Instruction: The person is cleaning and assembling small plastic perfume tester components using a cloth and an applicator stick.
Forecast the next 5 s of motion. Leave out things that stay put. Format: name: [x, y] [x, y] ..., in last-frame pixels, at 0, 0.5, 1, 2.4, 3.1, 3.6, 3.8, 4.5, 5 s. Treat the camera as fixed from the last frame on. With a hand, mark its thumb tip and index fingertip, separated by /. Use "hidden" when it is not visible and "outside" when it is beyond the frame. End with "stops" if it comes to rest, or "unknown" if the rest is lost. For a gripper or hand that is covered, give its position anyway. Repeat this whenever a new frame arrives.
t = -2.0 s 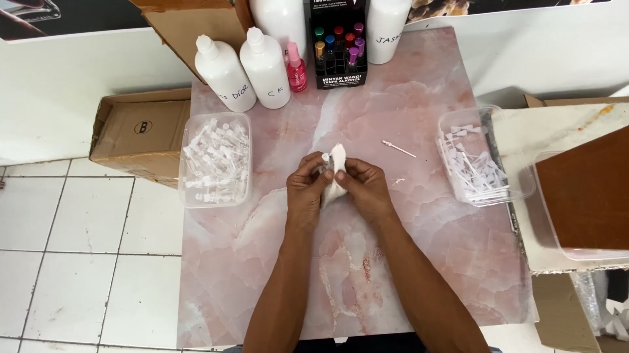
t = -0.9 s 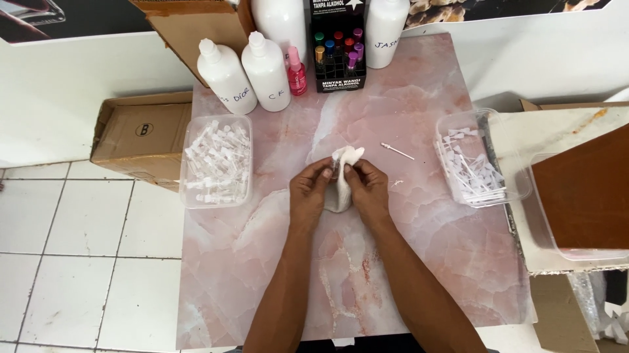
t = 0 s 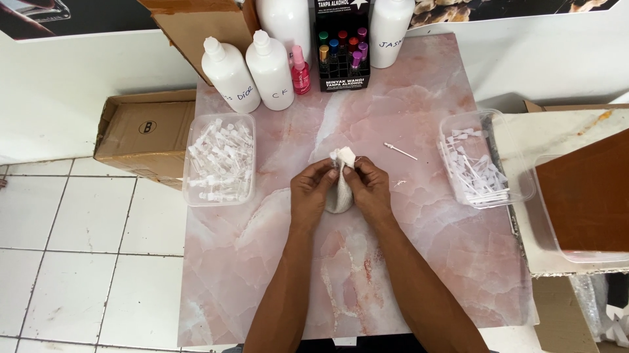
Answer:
off-white cleaning cloth: [342, 180] [340, 180] [331, 179] [339, 189] [354, 172] [354, 181] stops
small clear tester vial with white cap: [335, 164] [332, 164] [321, 161] [327, 160] [335, 162] [336, 166] [322, 165] hidden hidden
left hand: [337, 170]/[333, 158] [338, 168]/[331, 154] [328, 165]/[324, 155] [330, 166]/[325, 152] [341, 169]/[332, 157] [327, 172]/[330, 157] [319, 173]/[317, 159] [195, 133]/[201, 123] [223, 126]/[229, 115]
right hand: [343, 168]/[344, 176] [340, 170]/[336, 172] [335, 174]/[327, 173] [335, 173]/[332, 178] [343, 166]/[376, 140] [340, 173]/[338, 162] [326, 176]/[325, 159] [246, 129]/[242, 113] [238, 125]/[230, 113]

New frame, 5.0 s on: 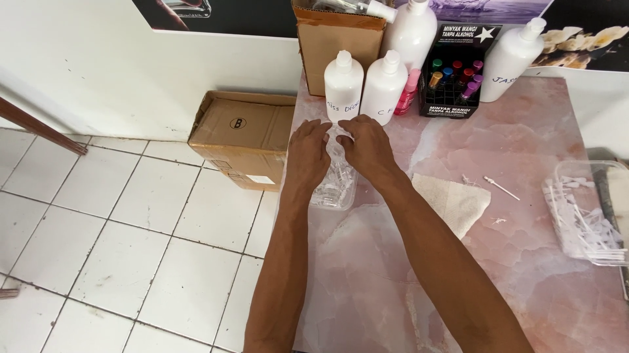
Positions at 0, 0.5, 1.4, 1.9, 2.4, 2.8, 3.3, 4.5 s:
left hand: [325, 136]/[331, 126] [334, 140]/[339, 124] [441, 228]/[444, 210] outside outside outside outside outside
right hand: [344, 137]/[338, 124] [359, 134]/[350, 120] [488, 264]/[486, 247] outside outside outside outside outside

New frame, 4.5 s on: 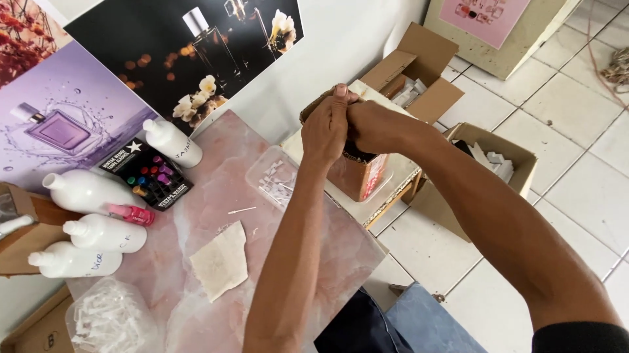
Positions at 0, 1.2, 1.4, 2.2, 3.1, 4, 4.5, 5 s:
off-white cleaning cloth: [220, 261] [220, 261] [220, 261] [220, 261] [202, 270] [204, 264] [203, 271] [199, 265]
small clear tester vial: hidden [307, 122] [250, 152] [188, 265] [188, 264] [191, 258] [191, 265] [197, 260]
left hand: [339, 83]/[357, 99] [283, 112]/[314, 98] [258, 153]/[255, 128] [184, 263]/[184, 255] [193, 265]/[178, 256] [192, 264]/[184, 259] [195, 262]/[192, 257] [201, 258]/[193, 255]
right hand: [354, 140]/[357, 138] [306, 136]/[300, 112] [252, 162]/[250, 147] [228, 251]/[222, 234] [203, 245]/[205, 249] [205, 239]/[199, 235] [196, 256]/[192, 253] [197, 255]/[192, 250]

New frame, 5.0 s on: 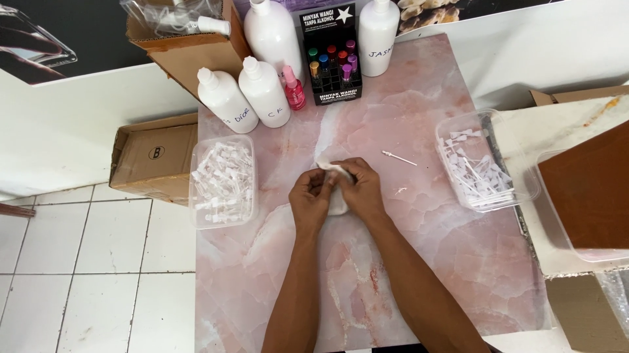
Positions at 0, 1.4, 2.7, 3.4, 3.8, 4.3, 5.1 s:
off-white cleaning cloth: [335, 186] [335, 180] [339, 192] [331, 181] [328, 187] [323, 189] [345, 169]
small clear tester vial: [327, 176] [325, 176] [333, 187] [319, 171] [319, 179] [317, 175] [314, 169]
left hand: [333, 178]/[326, 169] [332, 179]/[323, 173] [341, 186]/[340, 182] [321, 172]/[315, 164] [322, 176]/[321, 173] [313, 179]/[325, 189] [308, 172]/[311, 176]
right hand: [333, 172]/[331, 165] [332, 173]/[332, 169] [342, 168]/[336, 177] [336, 170]/[327, 171] [331, 184]/[327, 176] [325, 188]/[316, 181] [360, 164]/[350, 154]

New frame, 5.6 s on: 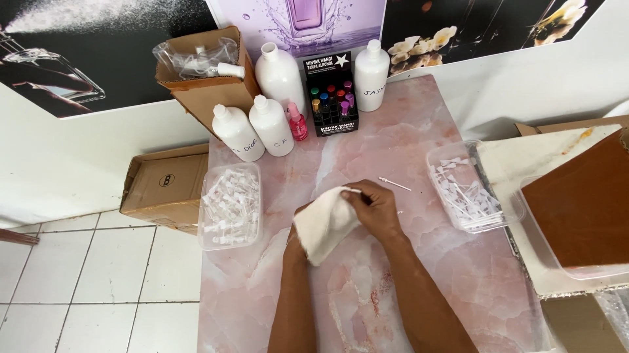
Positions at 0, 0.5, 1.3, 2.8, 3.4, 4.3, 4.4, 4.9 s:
off-white cleaning cloth: [325, 222] [320, 210] [323, 214] [334, 206] [332, 223] [332, 225] [333, 223] [328, 227]
left hand: [330, 211]/[321, 203] [328, 206]/[328, 207] [330, 204]/[328, 202] [323, 198]/[324, 192] [327, 198]/[328, 201] [317, 199]/[323, 203] [325, 203]/[327, 204] [315, 204]/[320, 202]
right hand: [341, 194]/[340, 190] [330, 203]/[325, 192] [332, 212]/[323, 200] [334, 198]/[329, 198] [337, 203]/[330, 200] [335, 204]/[329, 202] [338, 204]/[332, 202] [330, 209]/[324, 200]

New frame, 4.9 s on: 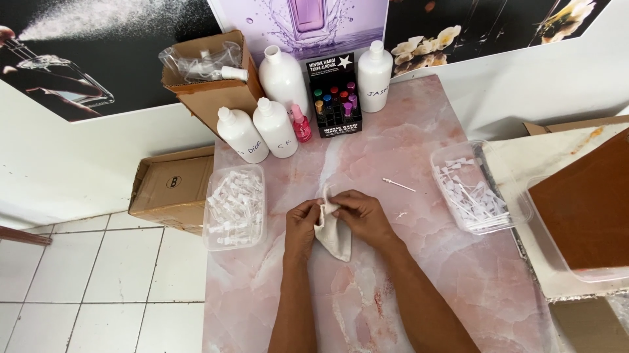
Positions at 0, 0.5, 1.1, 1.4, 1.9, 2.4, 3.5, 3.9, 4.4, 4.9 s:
off-white cleaning cloth: [332, 227] [332, 224] [334, 223] [338, 221] [336, 222] [334, 223] [329, 218] [334, 215] [332, 210] [339, 208]
left hand: [319, 205]/[324, 203] [329, 209]/[329, 202] [329, 208]/[330, 203] [331, 211]/[327, 193] [332, 209]/[328, 200] [324, 204]/[325, 195] [326, 206]/[324, 201] [342, 224]/[328, 187] [327, 202]/[326, 196] [336, 207]/[334, 203]
right hand: [334, 210]/[328, 201] [336, 206]/[333, 202] [340, 204]/[334, 201] [341, 201]/[336, 198] [342, 202]/[336, 200] [337, 202]/[332, 196] [334, 209]/[330, 206] [337, 204]/[336, 200] [334, 206]/[327, 202] [342, 200]/[344, 208]

